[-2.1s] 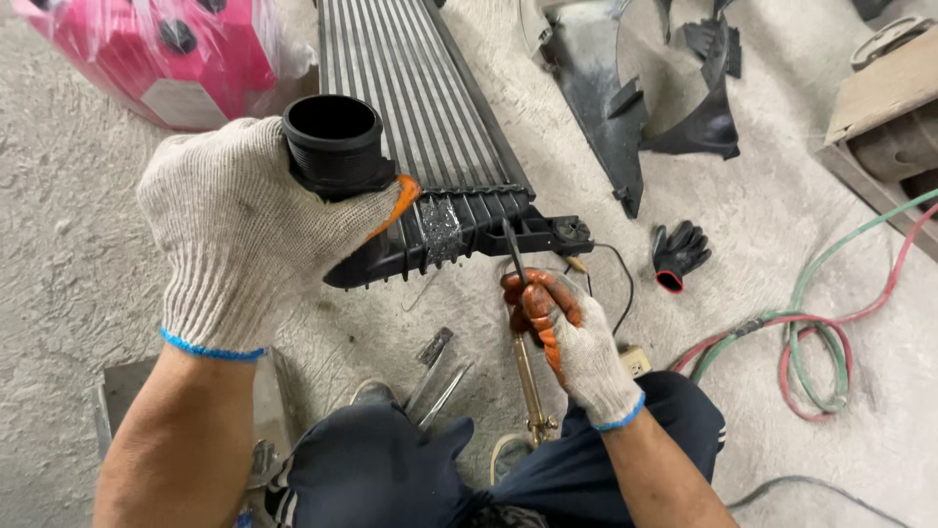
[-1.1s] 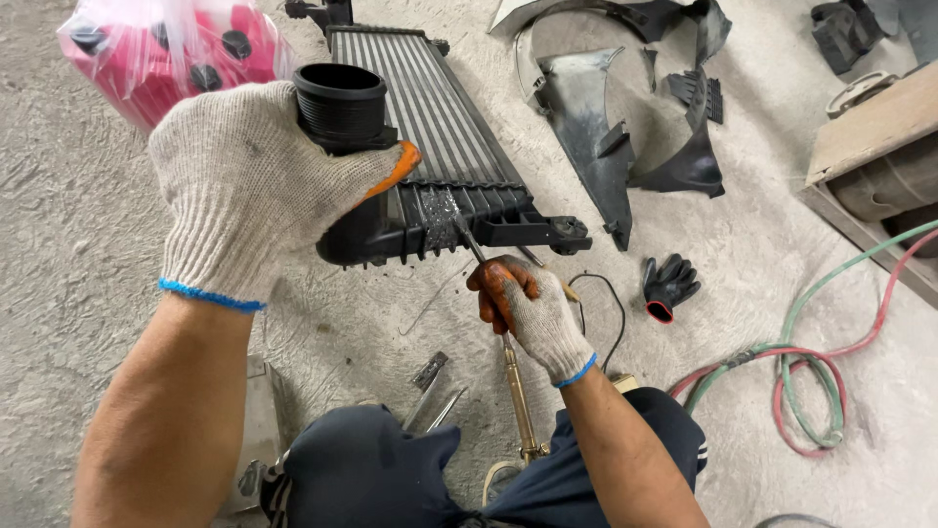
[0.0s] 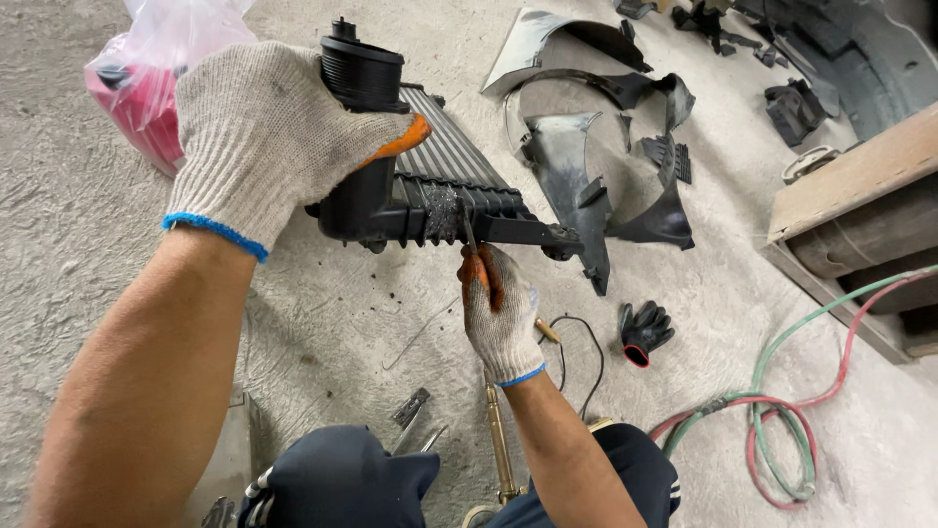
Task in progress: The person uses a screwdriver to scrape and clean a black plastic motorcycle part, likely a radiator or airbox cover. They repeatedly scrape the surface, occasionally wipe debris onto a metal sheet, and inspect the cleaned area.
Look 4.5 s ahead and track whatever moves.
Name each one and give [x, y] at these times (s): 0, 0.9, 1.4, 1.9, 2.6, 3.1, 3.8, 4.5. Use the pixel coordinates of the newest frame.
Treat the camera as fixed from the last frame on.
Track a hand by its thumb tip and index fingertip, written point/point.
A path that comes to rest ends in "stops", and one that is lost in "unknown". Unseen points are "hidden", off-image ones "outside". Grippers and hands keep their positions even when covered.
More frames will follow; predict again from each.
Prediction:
black finned intercooler: [425, 169] [408, 169] [409, 177] [448, 147] [454, 148] [453, 148] [450, 150] [367, 285]
yellow-handled screwdriver: [473, 249] [495, 268] [510, 240] [541, 206] [526, 203] [522, 201] [512, 198] [469, 369]
left hand: [412, 130]/[324, 112] [408, 122]/[299, 106] [417, 112]/[315, 93] [412, 106]/[328, 107] [428, 117]/[345, 96] [416, 110]/[330, 117] [425, 125]/[346, 104] [359, 384]/[322, 364]
right hand: [470, 261]/[473, 251] [484, 291]/[491, 277] [505, 259]/[523, 235] [540, 211]/[566, 203] [520, 217]/[544, 198] [520, 211]/[540, 194] [522, 201]/[534, 189] [473, 378]/[479, 376]

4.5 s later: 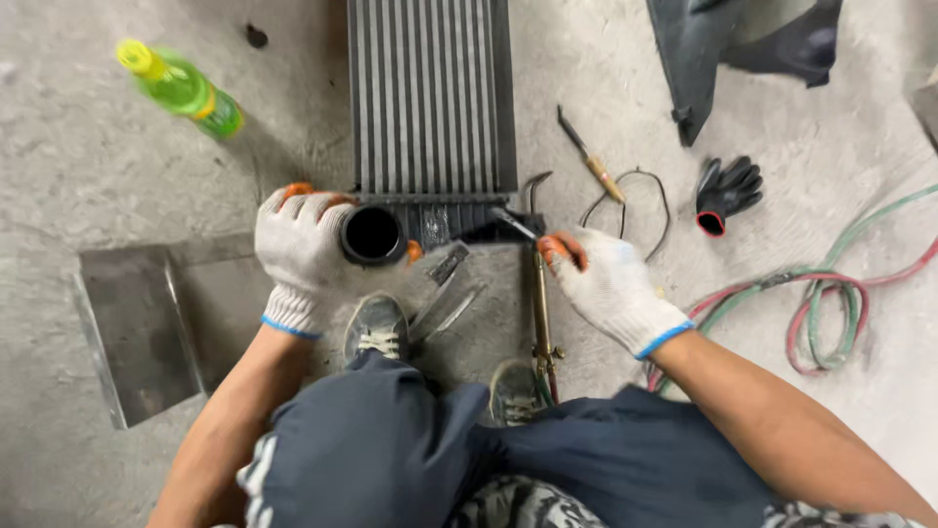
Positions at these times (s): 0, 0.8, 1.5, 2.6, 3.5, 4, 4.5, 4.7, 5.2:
black finned intercooler: [432, 117] [422, 164] [426, 167] [428, 170] [446, 39] stops
yellow-handled screwdriver: [536, 239] [473, 242] [463, 278] [435, 281] [517, 338] hidden hidden hidden hidden
left hand: [402, 241]/[355, 212] [400, 268]/[360, 236] [396, 279]/[365, 233] [398, 279]/[366, 228] [372, 300]/[293, 219] [358, 227]/[335, 187] [143, 322]/[192, 329] [41, 423]/[96, 398] [169, 314]/[173, 307]
right hand: [541, 252]/[547, 248] [471, 246]/[485, 245] [460, 273]/[461, 270] [433, 287]/[434, 289] [508, 307]/[524, 299] [396, 228]/[326, 212] [257, 442]/[164, 455] [221, 448]/[130, 488] [186, 417]/[165, 425]

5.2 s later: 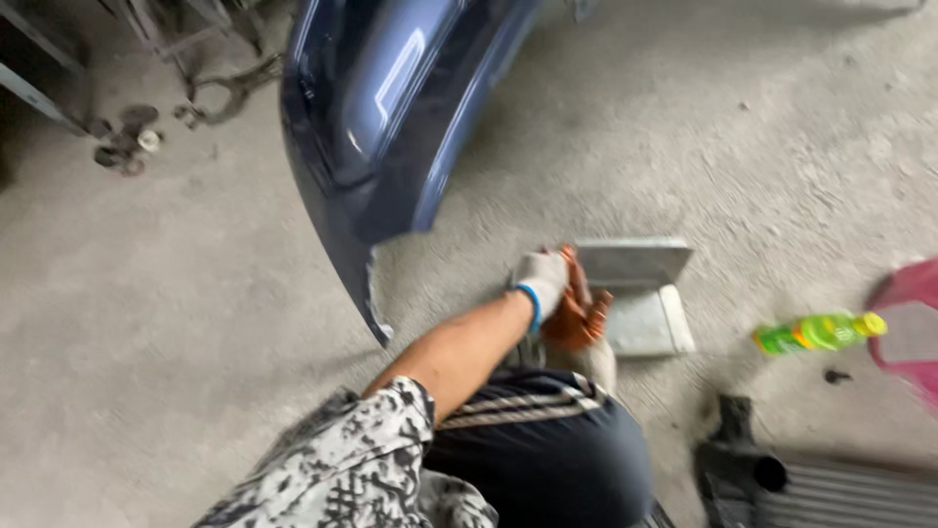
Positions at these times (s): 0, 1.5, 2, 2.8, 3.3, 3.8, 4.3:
green bottle with yellow cap: [818, 333] [771, 225] [436, 333] [394, 296] [561, 267] [662, 266] [638, 306]
left hand: [594, 263]/[601, 266] [624, 290]/[656, 198] [438, 354]/[410, 337] [405, 342]/[384, 312] [529, 284]/[530, 246] [636, 280]/[641, 235] [590, 317]/[634, 296]
right hand: [590, 283]/[566, 265] [701, 252]/[758, 235] [449, 301]/[450, 291] [405, 286]/[410, 270] [558, 308]/[560, 306] [615, 445]/[598, 443] [557, 409]/[552, 403]

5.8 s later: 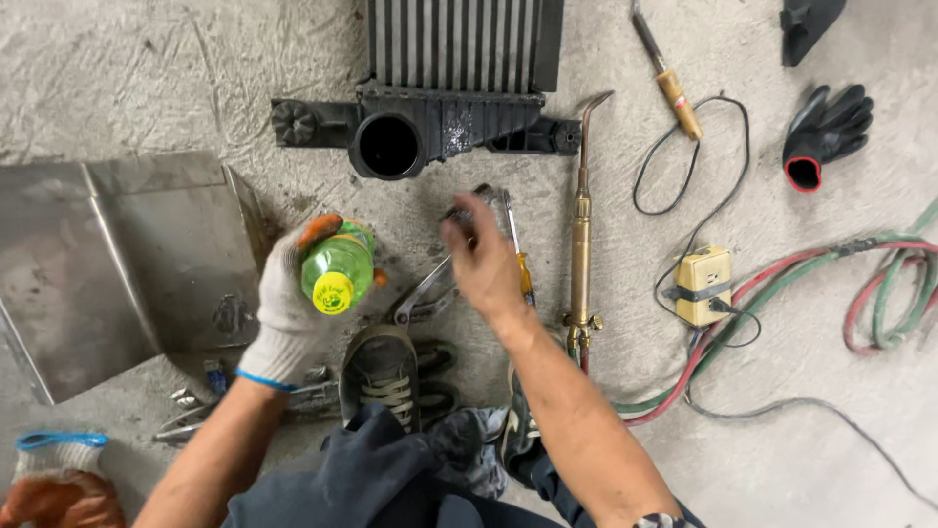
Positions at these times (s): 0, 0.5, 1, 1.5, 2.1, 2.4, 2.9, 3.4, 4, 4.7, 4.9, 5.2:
black finned intercooler: [457, 62] [457, 62] [439, 56] [438, 54] [421, 40] [413, 41] [416, 38] outside hidden hidden hidden hidden
left hand: [370, 294]/[335, 235] [356, 221]/[337, 100] [363, 185]/[371, 87] [383, 185]/[368, 84] [384, 181]/[365, 85] [378, 184]/[357, 84] [379, 184]/[365, 87] outside unknown
right hand: [447, 232]/[459, 199] [463, 196]/[456, 117] [461, 197]/[441, 133] [463, 176]/[445, 112] [483, 179]/[466, 114] [480, 185]/[453, 130] [478, 199]/[459, 146] [485, 170]/[602, 133] unknown

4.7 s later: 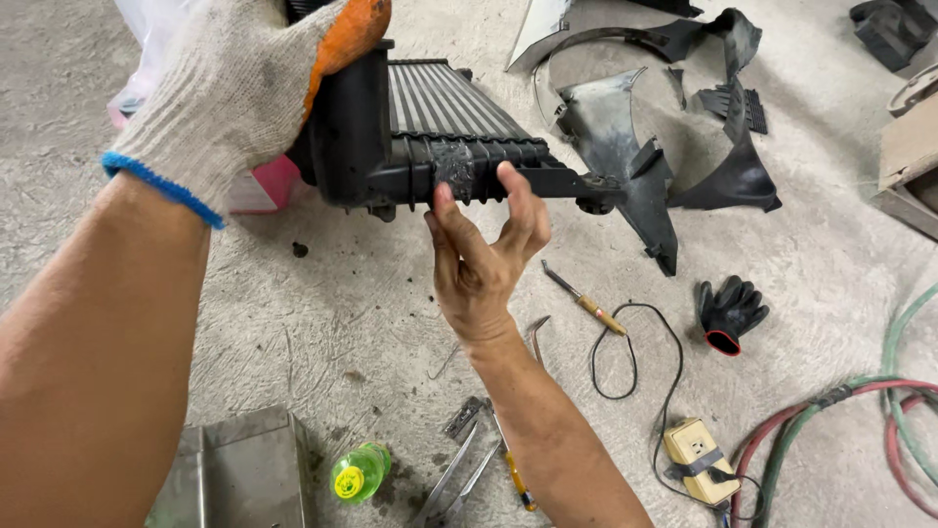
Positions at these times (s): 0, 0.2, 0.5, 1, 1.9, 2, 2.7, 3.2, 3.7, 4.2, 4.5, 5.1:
black finned intercooler: [437, 129] [437, 126] [439, 106] [430, 128] [432, 154] [428, 129] [427, 113] [433, 118] [423, 119] [419, 137] [415, 141] [415, 120]
left hand: [363, 6]/[322, 30] outside [378, 4]/[344, 24] [374, 21]/[351, 53] [374, 54]/[390, 19] [397, 35]/[367, 59] outside/[343, 28] [376, 2]/[346, 38] [372, 1]/[335, 44] [376, 22]/[330, 52] [369, 19]/[335, 47] [370, 7]/[331, 47]
right hand: [424, 211]/[433, 188] [434, 224]/[480, 175] [431, 217]/[446, 176] [449, 219]/[479, 169] [438, 222]/[459, 165] [435, 221]/[461, 161] [422, 257]/[486, 202] [416, 248]/[462, 189] [408, 264]/[456, 190] [414, 263]/[444, 177] [404, 263]/[466, 167] [416, 264]/[462, 173]

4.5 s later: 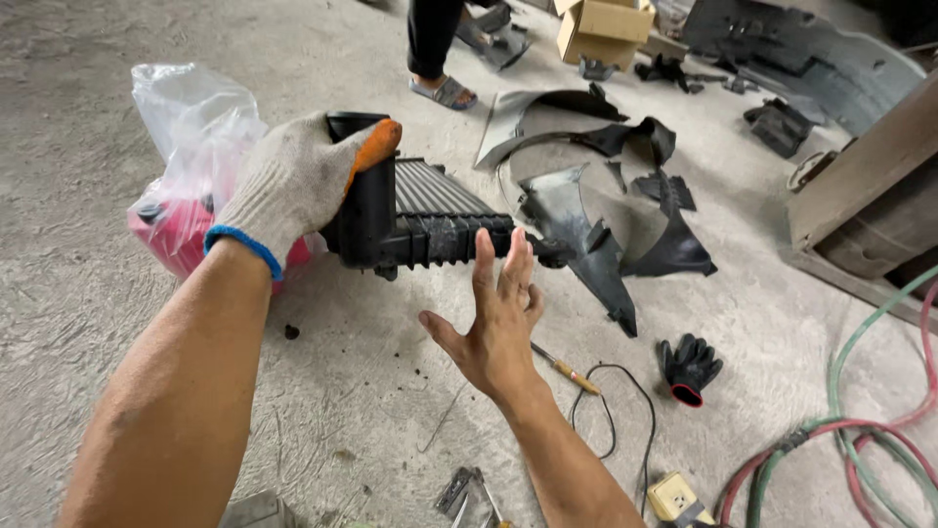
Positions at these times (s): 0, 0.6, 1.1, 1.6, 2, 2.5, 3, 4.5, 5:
black finned intercooler: [428, 208] [427, 192] [444, 200] [426, 185] [411, 211] [402, 220] [392, 243] [384, 340] [385, 349]
left hand: [397, 119]/[362, 140] [396, 111]/[358, 140] [397, 122]/[371, 147] [391, 149]/[354, 154] [393, 207]/[359, 201] [394, 247]/[352, 242] [397, 292]/[349, 271] [371, 460]/[342, 411] [372, 466]/[344, 417]
right hand: [417, 315]/[471, 227] [426, 317]/[466, 233] [405, 329]/[443, 234] [416, 329]/[445, 227] [393, 366]/[423, 270] [405, 393]/[422, 304] [414, 431]/[418, 334] [399, 512]/[398, 435] [401, 513]/[400, 439]

